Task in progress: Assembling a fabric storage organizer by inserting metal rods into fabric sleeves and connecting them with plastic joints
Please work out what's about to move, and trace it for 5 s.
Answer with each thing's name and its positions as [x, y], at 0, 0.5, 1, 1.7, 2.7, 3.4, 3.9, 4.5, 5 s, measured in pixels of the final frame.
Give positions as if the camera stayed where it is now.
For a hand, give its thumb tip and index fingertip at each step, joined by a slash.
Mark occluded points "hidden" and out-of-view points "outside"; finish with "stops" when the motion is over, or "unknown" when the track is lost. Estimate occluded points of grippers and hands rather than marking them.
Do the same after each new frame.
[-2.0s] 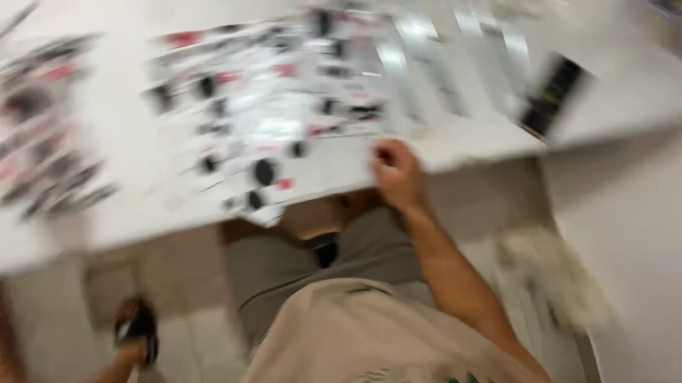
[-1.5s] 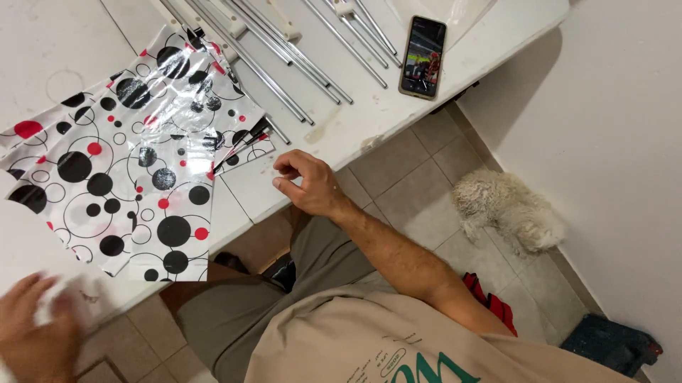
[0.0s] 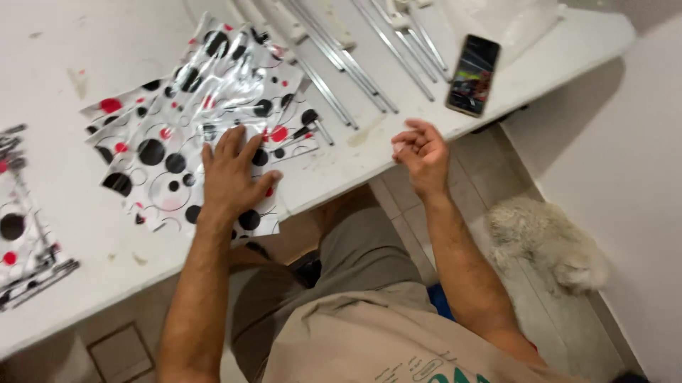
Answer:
short metal rod: hidden hidden hidden hidden hidden hidden outside [449, 100] [353, 61]
left hand: [280, 174]/[261, 139] [292, 143]/[270, 115] [275, 142]/[255, 115] [273, 142]/[253, 112] [277, 141]/[257, 114] [275, 143]/[254, 114] [270, 144]/[250, 114] [274, 138]/[253, 113] [274, 144]/[251, 113]
right hand: [397, 145]/[416, 121] [354, 161]/[356, 151] [374, 63]/[378, 41] outside outside outside outside [441, 105]/[441, 104] [348, 96]/[346, 86]

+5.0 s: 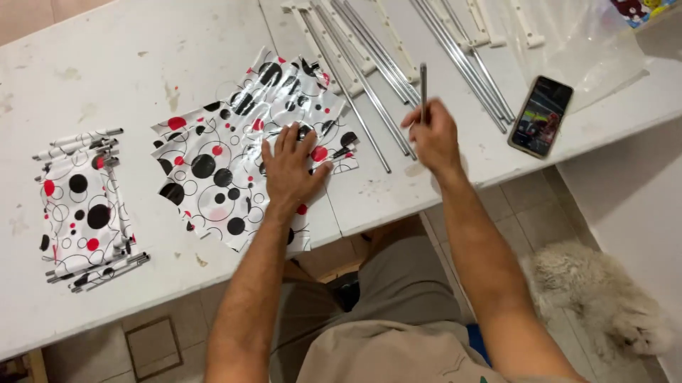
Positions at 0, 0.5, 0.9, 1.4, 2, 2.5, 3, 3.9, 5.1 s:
small polka-dot fabric sleeve: [290, 194] [290, 194] [290, 194] [289, 200] [294, 200] [291, 210] [290, 216] [337, 241] [302, 209]
short metal rod: [423, 94] [342, 88] [378, 61] [405, 97] [399, 195] [372, 194] [374, 191] [361, 195] hidden
short metal rod: hidden hidden hidden [413, 93] [428, 203] [404, 198] [406, 192] [372, 179] [370, 222]
left hand: [332, 165]/[314, 133] [332, 164]/[315, 135] [332, 162]/[316, 133] [315, 149]/[304, 125] [296, 138]/[302, 129] [286, 151]/[289, 144] [289, 152]/[291, 153] [339, 200]/[342, 195] [325, 261]/[325, 238]
right hand: [413, 127]/[412, 118] [350, 80]/[349, 88] [388, 81]/[383, 77] [403, 117]/[410, 123] [421, 215]/[418, 211] [398, 210]/[396, 208] [400, 205]/[399, 203] [369, 190]/[369, 189] [387, 229]/[378, 231]

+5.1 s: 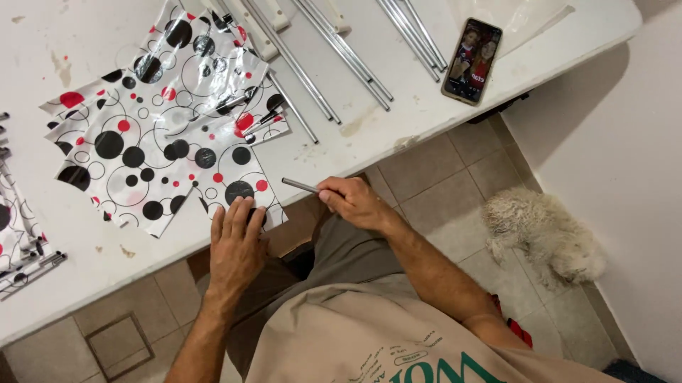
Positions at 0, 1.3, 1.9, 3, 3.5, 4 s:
small polka-dot fabric sleeve: [234, 183] [231, 180] [229, 177] [222, 159] [92, 185] outside
short metal rod: [306, 187] [306, 198] [306, 207] [241, 189] hidden hidden
left hand: [266, 234]/[260, 210] [268, 215]/[262, 206] [266, 212]/[263, 207] [252, 183]/[256, 177] unknown
right hand: [324, 192]/[316, 195] [322, 209]/[314, 203] [317, 209]/[313, 203] [300, 178]/[296, 131] [309, 168]/[308, 150] [309, 171]/[309, 155]

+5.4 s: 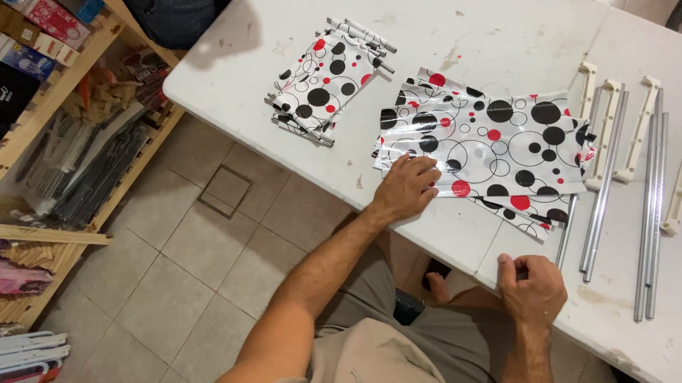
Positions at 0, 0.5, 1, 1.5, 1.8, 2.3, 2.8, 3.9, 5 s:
stack of large polka-dot fabric sheets: [483, 147] [483, 147] [483, 147] [483, 147] [483, 147] [483, 147] [483, 147] [483, 147] [486, 166]
left hand: [435, 192]/[436, 179] [436, 192]/[437, 178] [435, 192]/[437, 178] [435, 192]/[436, 179] [435, 192]/[436, 180] [435, 193]/[437, 179] [435, 191]/[437, 178] [435, 191]/[436, 179] [428, 214]/[425, 199]

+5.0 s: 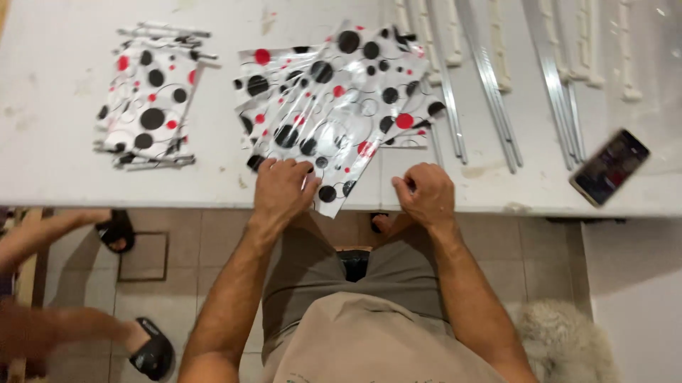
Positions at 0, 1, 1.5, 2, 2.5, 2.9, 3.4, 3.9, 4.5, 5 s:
stack of large polka-dot fabric sheets: [339, 112] [333, 112] [333, 107] [332, 98] [332, 98] [332, 98] [332, 98] [333, 103] [327, 97] [331, 94]
left hand: [320, 179]/[310, 167] [325, 100]/[334, 59] [324, 92]/[340, 44] [514, 271]/[535, 223] [519, 223]/[536, 183] [425, 183]/[430, 159] [430, 189]/[434, 163] [367, 156]/[369, 131] [347, 146]/[354, 138] [352, 147]/[357, 138]
right hand: [394, 177]/[410, 186] [407, 181]/[415, 189] [407, 179]/[417, 187] [416, 179]/[422, 186] [399, 178]/[410, 185] [399, 178]/[410, 185] [397, 178]/[408, 186] [396, 178]/[407, 187] [399, 175]/[414, 144] [392, 175]/[408, 145]

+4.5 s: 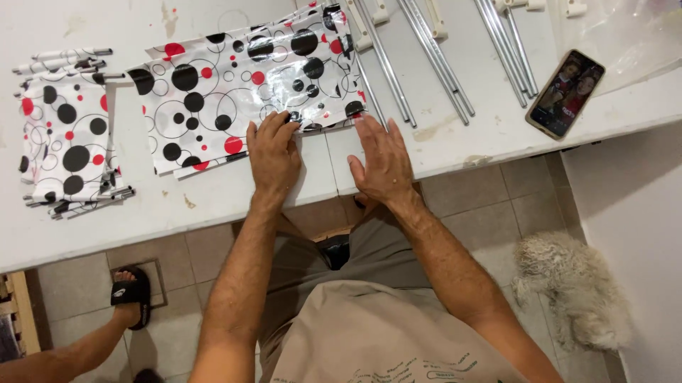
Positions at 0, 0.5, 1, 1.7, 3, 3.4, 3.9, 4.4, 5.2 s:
stack of large polka-dot fabric sheets: [247, 94] [250, 89] [250, 89] [248, 83] [239, 68] [248, 96] [249, 120] [237, 145] [250, 149]
left hand: [292, 137]/[297, 128] [297, 138]/[299, 127] [302, 140]/[309, 128] [263, 154]/[217, 132] [210, 119]/[205, 95] [241, 159]/[230, 138] [295, 168]/[288, 160] [327, 174]/[321, 157] [344, 172]/[340, 160]
right hand: [350, 156]/[356, 121] [343, 158]/[351, 122] [338, 160]/[352, 118] [330, 160]/[337, 124] [464, 217]/[455, 233] [393, 144]/[371, 120] [361, 156]/[361, 146] [397, 142]/[378, 129] [354, 169]/[353, 156]

